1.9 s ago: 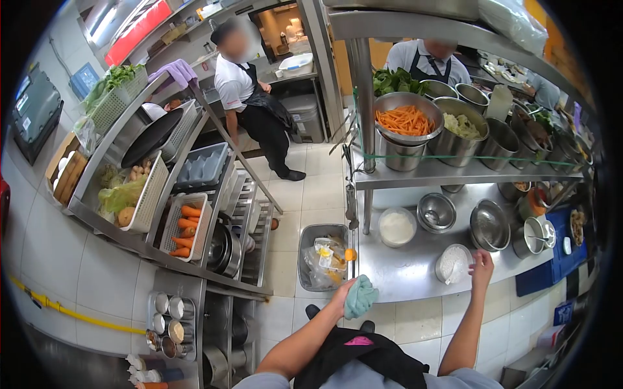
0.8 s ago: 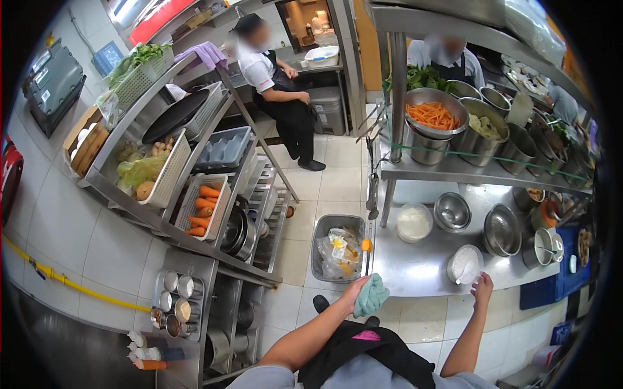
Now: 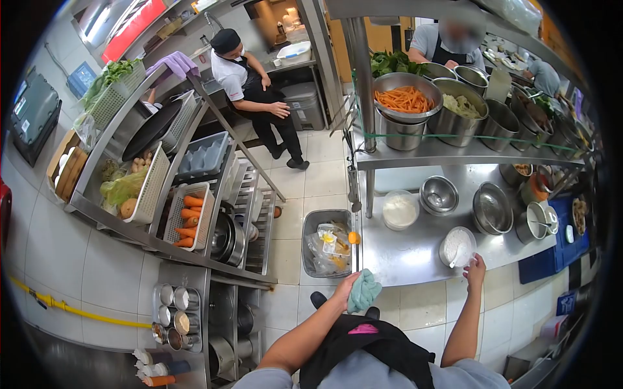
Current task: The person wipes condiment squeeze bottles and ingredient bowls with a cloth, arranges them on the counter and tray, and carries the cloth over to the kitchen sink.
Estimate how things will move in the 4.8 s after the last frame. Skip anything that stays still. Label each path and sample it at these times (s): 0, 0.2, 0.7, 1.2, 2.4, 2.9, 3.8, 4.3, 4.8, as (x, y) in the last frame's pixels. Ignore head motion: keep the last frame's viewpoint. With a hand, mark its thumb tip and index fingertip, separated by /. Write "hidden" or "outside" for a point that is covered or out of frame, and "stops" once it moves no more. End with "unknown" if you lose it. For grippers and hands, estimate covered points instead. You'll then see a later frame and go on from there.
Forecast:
green cloth: (364, 291) (364, 291) (365, 292) (368, 289) (378, 289) (378, 287) hidden hidden hidden
plastic tub of white powder with spoon: (458, 247) (457, 248) (457, 248) (457, 248) (434, 250) (426, 250) (402, 254) stops
left hand: (360, 271)/(368, 272) (359, 271)/(367, 273) (360, 271)/(369, 273) (364, 270)/(372, 271) (375, 268)/(381, 270) (376, 266)/(382, 267) (390, 232)/(388, 230) (390, 236)/(388, 234) (389, 241)/(387, 237)
right hand: (472, 258)/(473, 251) (471, 257)/(472, 251) (472, 258)/(473, 251) (471, 258)/(472, 251) (452, 254)/(450, 246) (445, 250)/(443, 243) (422, 240)/(418, 238) (418, 242)/(415, 238) (416, 238)/(415, 236)

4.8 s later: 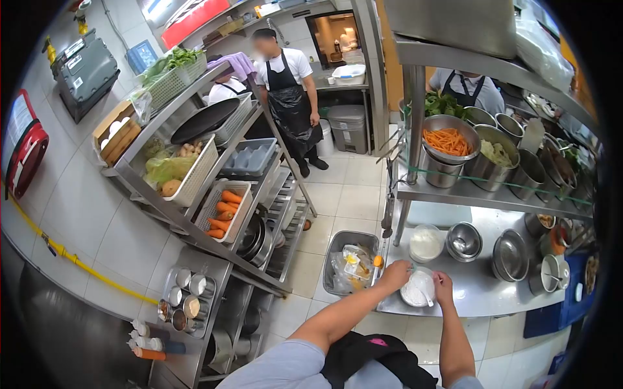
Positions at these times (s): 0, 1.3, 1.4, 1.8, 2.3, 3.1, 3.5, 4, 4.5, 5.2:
green cloth: hidden (398, 276) (397, 283) (401, 281) (391, 291) (393, 308) (408, 279) hidden hidden (254, 304)
plastic tub of white powder with spoon: (419, 288) (416, 286) (417, 286) (421, 285) (423, 285) (418, 293) (457, 283) (461, 299) (464, 306) (342, 260)
plastic tub of off-white flour: (426, 243) (426, 243) (426, 243) (426, 243) (426, 243) (426, 243) (426, 243) (426, 243) (418, 259) (252, 279)
left hand: (410, 270)/(409, 266) (401, 276)/(398, 271) (400, 278)/(396, 274) (405, 277)/(401, 274) (407, 275)/(402, 272) (408, 274)/(418, 276) (413, 281)/(411, 271) (419, 274)/(418, 257) (407, 276)/(410, 270) (245, 305)/(244, 299)
right hand: (435, 272)/(434, 270) (429, 268)/(429, 267) (430, 268)/(429, 266) (431, 269)/(430, 266) (439, 275)/(440, 272) (431, 306)/(430, 305) (466, 300)/(468, 299) (468, 317)/(469, 314) (467, 319)/(467, 323) (372, 263)/(374, 261)

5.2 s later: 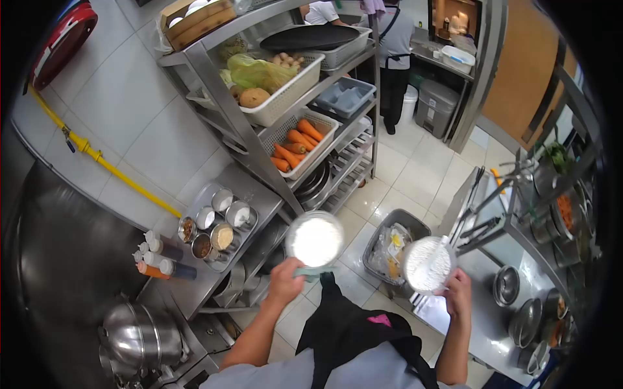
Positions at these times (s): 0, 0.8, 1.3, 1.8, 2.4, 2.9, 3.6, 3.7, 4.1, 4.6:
green cloth: (311, 273) hidden hidden hidden (237, 176) (224, 177) (280, 234) (262, 271) (224, 282) (230, 271)
plastic tub of white powder with spoon: (428, 265) (311, 123) (312, 128) hidden hidden hidden (311, 132) (311, 132) (311, 132) hidden
plastic tub of off-white flour: (315, 240) (276, 149) (266, 146) stops
rectangular metal tray: (218, 227) (218, 227) (218, 227) (218, 227) (218, 227) (218, 227) (218, 227) (218, 227) (222, 224) (236, 211)
steel container of fried golden chunks: (187, 229) (187, 229) (187, 229) (187, 229) (187, 229) (187, 229) (187, 229) (187, 229) (187, 229) (198, 215)
steel cup of dark brown condiment: (201, 246) (201, 246) (201, 246) (201, 246) (201, 246) (201, 246) (201, 246) (201, 246) (204, 246) (218, 235)
steel cup of yellow powder: (222, 236) (222, 236) (222, 236) (222, 236) (222, 236) (222, 236) (222, 236) (222, 236) (227, 238) (241, 228)
left hand: (300, 271)/(301, 264) (252, 155)/(253, 150) (251, 161)/(251, 157) (237, 166)/(237, 163) (248, 165)/(247, 160) (234, 174)/(231, 174) (273, 236)/(270, 230) (248, 257)/(244, 254) (214, 268)/(207, 269) (220, 258)/(216, 257)
right hand: (447, 278)/(450, 276) (318, 125)/(320, 125) (323, 133)/(326, 135) (356, 198)/(356, 203) (377, 249)/(377, 250) (366, 228)/(366, 231) (309, 225)/(311, 227) (293, 224)/(295, 226) (255, 223)/(259, 223) (271, 213)/(275, 216)

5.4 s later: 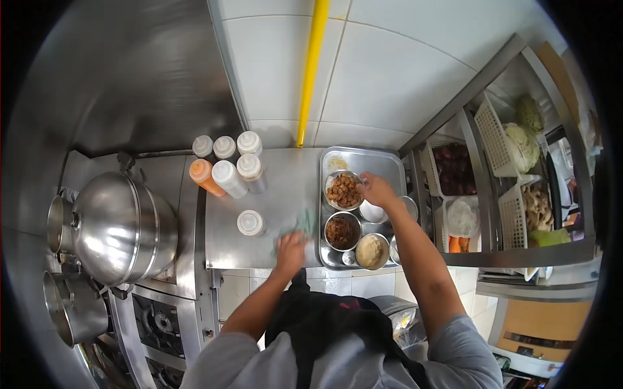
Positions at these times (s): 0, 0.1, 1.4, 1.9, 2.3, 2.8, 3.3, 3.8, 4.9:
green cloth: (300, 230) (299, 247) (291, 246) (290, 239) (243, 251) (287, 275) (338, 299) (383, 347) outside
steel container of fried golden chunks: (344, 190) (344, 190) (345, 185) (363, 194) (296, 227) (286, 242) (377, 258) (438, 317) outside
squeeze bottle of dark sauce: (251, 224) (251, 224) (281, 182) (290, 160) stops
left hand: (301, 244)/(309, 235) (299, 262)/(308, 254) (288, 192)/(263, 178) (291, 252)/(290, 236) (261, 265)/(253, 249) (264, 228)/(288, 221) (338, 297)/(332, 281) (383, 338)/(384, 323) outside/(406, 385)
right hand: (360, 181)/(363, 178) (358, 180)/(362, 178) (364, 185)/(358, 186) (377, 195)/(376, 188) (308, 225)/(304, 221) (300, 238)/(300, 234) (405, 272)/(402, 268) (446, 323)/(440, 322) outside

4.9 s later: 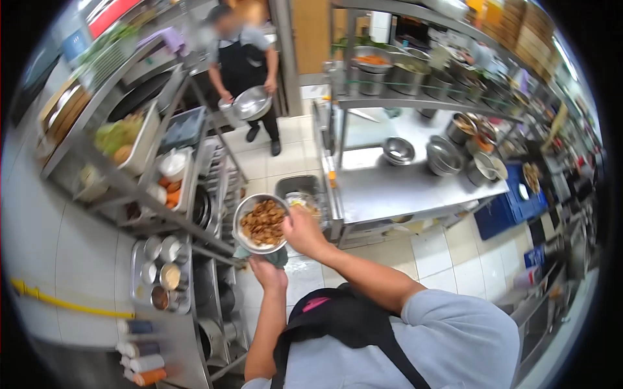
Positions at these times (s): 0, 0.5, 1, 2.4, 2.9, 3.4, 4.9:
green cloth: (268, 257) (366, 213) hidden (179, 324) (161, 329) (162, 307) (177, 368)
steel container of fried golden chunks: (263, 224) (390, 171) (407, 161) (168, 284) (152, 298) (126, 288) (130, 342)
left hand: (256, 245)/(260, 236) (354, 203)/(363, 200) (363, 161)/(376, 158) (204, 317)/(185, 319) (173, 327)/(165, 325) (152, 316)/(146, 300) (181, 359)/(176, 358)
right hand: (289, 214)/(292, 213) (396, 174)/(394, 176) (400, 150)/(396, 153) (184, 270)/(184, 272) (166, 282)/(169, 285) (138, 274)/(140, 274) (131, 327)/(135, 326)

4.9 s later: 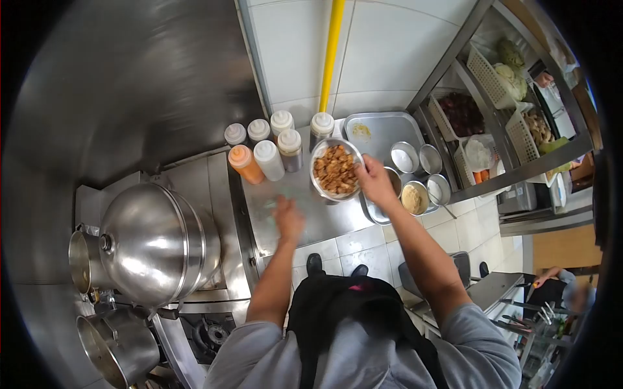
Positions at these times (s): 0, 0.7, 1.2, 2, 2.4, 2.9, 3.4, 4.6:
green cloth: (282, 209) (337, 231) (342, 181) (360, 230) (371, 187) (336, 229) (354, 199) (357, 252)
steel container of fried golden chunks: (337, 169) (289, 191) stops
steel cup of dark brown condiment: (390, 181) (390, 181) (376, 192) (384, 195) (373, 223) (376, 219) (395, 215) (350, 185)
left hand: (297, 211)/(294, 203) (331, 229)/(331, 218) (345, 178)/(344, 164) (364, 220)/(372, 217) (368, 201)/(376, 191) (350, 216)/(349, 206) (361, 188)/(362, 181) (359, 247)/(356, 236)
right hand: (355, 164)/(358, 170) (374, 188)/(362, 199) (387, 200)/(385, 201) (397, 199)/(399, 204) (387, 210)/(387, 211) (388, 214)/(388, 213) (406, 210)/(415, 215) (357, 190)/(358, 189)

